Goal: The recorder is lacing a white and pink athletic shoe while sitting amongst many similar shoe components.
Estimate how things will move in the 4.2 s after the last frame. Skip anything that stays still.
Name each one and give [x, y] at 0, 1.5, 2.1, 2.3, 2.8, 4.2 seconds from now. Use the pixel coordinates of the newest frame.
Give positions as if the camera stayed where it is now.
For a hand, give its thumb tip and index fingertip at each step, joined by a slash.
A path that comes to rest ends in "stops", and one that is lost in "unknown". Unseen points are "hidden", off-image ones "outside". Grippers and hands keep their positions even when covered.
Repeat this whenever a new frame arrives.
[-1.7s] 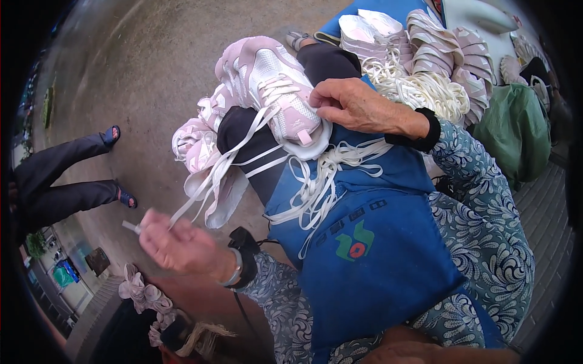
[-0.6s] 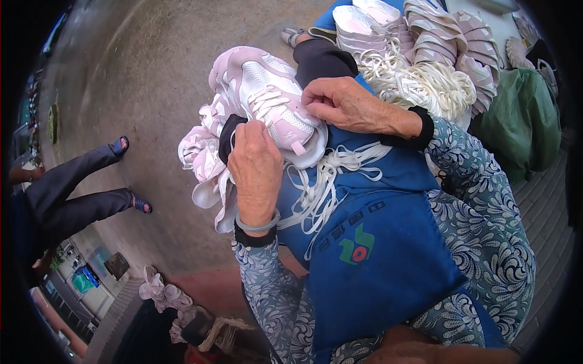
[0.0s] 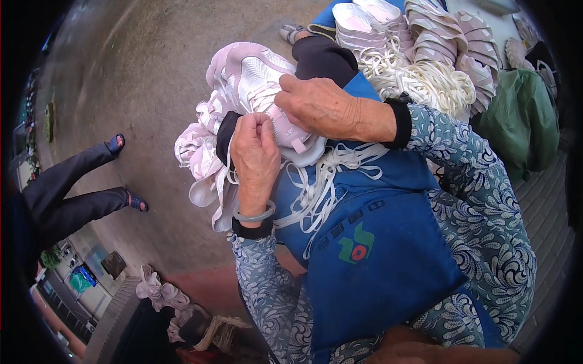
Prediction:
white shoelace: [265, 102] [267, 121] [272, 116] [276, 110] [280, 107] [274, 99]
left hand: [269, 122]/[268, 121] [254, 140]/[250, 140] [258, 155]/[229, 139] [266, 142]/[251, 130] [236, 163]/[235, 163] [276, 117]/[276, 113]
right hand: [293, 110]/[294, 103] [282, 90]/[283, 96] outside/[353, 3] outside [469, 3]/[467, 8] [320, 100]/[312, 94]

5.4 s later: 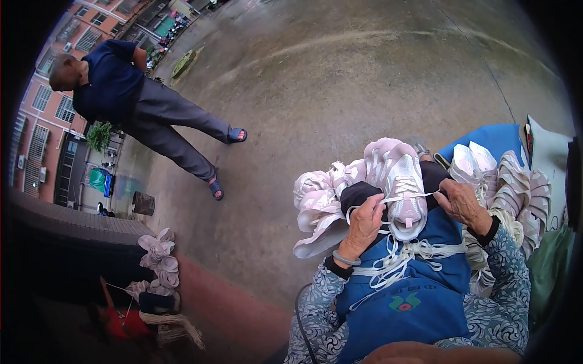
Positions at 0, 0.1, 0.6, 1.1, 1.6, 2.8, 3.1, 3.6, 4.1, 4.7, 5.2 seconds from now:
left hand: [380, 203]/[381, 194] [383, 208]/[384, 204] [388, 214]/[388, 211] [384, 204]/[383, 201] [384, 199]/[383, 197] [391, 198]/[388, 194] [396, 211]/[390, 193] [387, 207]/[386, 200] [390, 206]/[396, 196] [397, 199]/[397, 198] [400, 225]/[396, 222]
right hand: [439, 196]/[447, 189] [437, 201]/[445, 196] [442, 210]/[441, 210] [432, 207]/[431, 205] [437, 208]/[434, 201] [421, 200]/[421, 195] [427, 196]/[428, 193] [421, 208]/[427, 194] [425, 207]/[426, 197] [422, 211]/[419, 198] [416, 208]/[419, 200]

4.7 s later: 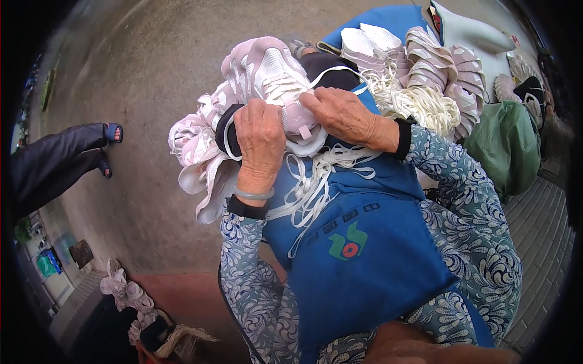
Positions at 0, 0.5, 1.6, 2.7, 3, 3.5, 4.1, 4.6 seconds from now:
white shoelace: [286, 91] [275, 103] [287, 103] [287, 104] [285, 102] [284, 102] [281, 105] [280, 107]
left hand: [279, 111]/[278, 109] [293, 143]/[286, 143] [310, 167]/[323, 157] [337, 173]/[347, 165] [328, 171]/[333, 174] [324, 178]/[329, 183] unknown
right hand: [319, 113]/[308, 99] [309, 113]/[310, 102] [309, 189]/[312, 189] [314, 97]/[313, 92] [312, 97]/[315, 91] [308, 101]/[311, 93] [293, 91]/[283, 82] [289, 96]/[282, 92]

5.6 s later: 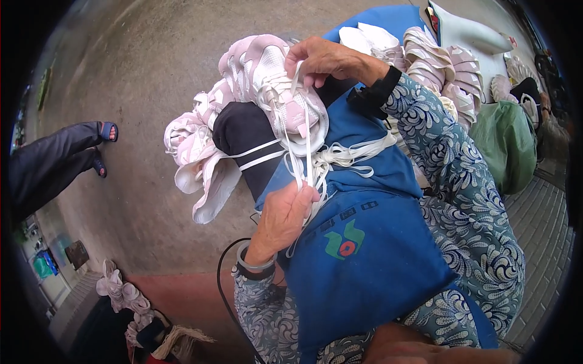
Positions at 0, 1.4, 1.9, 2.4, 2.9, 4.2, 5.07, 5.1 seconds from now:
left hand: [310, 186]/[315, 198] [296, 180]/[307, 191] [332, 183]/[333, 196] [282, 146]/[295, 140] [297, 142]/[300, 137] [228, 142]/[241, 154] [233, 139]/[238, 135] [243, 141]/[247, 137]
right hand: [295, 76]/[290, 74] [299, 74]/[303, 75] [298, 136]/[288, 153] [306, 165]/[309, 176] [329, 168]/[329, 162] [336, 102]/[335, 101] [350, 84]/[344, 74] [353, 86]/[346, 75]

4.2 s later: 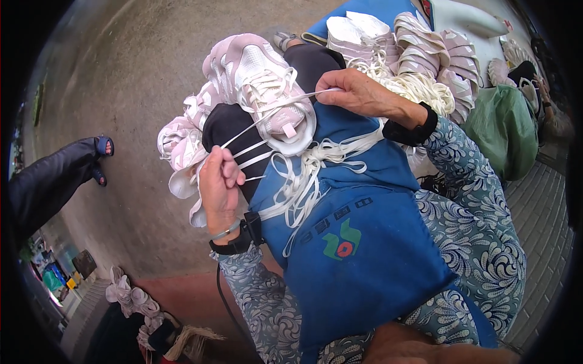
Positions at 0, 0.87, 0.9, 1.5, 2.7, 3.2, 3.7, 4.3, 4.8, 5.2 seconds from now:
left hand: [215, 147]/[229, 157] [219, 144]/[224, 139] [229, 144]/[233, 140] [235, 129]/[232, 127] [252, 119]/[250, 124] [251, 121]/[250, 125] [253, 121]/[248, 124] [255, 120]/[252, 119] [261, 124]/[251, 118] [261, 128]/[253, 113]
right hand: [322, 96]/[323, 96] [336, 77]/[328, 67] [339, 79]/[331, 67] [328, 99]/[315, 94] [314, 96]/[312, 91] [311, 101]/[309, 97] [313, 97]/[316, 93] [311, 100]/[315, 96] [311, 116]/[317, 102] [315, 105]/[313, 97]

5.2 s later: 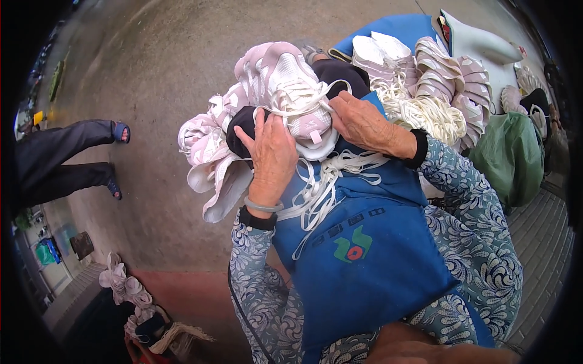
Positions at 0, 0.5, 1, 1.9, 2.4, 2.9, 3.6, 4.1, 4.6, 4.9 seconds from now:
white shoelace: [301, 104] [299, 107] [287, 110] [294, 101] [306, 106] stops
left hand: [287, 132]/[281, 117] [294, 128]/[287, 115] [293, 116]/[284, 109] [298, 119]/[290, 107] [274, 109]/[266, 105] [274, 111]/[273, 109] [271, 111]/[267, 106] [277, 111]/[274, 107] [306, 126]/[317, 136] outside/[428, 280]
right hand: [339, 117]/[339, 109] [329, 123]/[331, 118] [310, 102]/[309, 93] [324, 91]/[330, 90] [327, 72]/[325, 64] [341, 75]/[338, 59] [341, 83]/[335, 61] stops

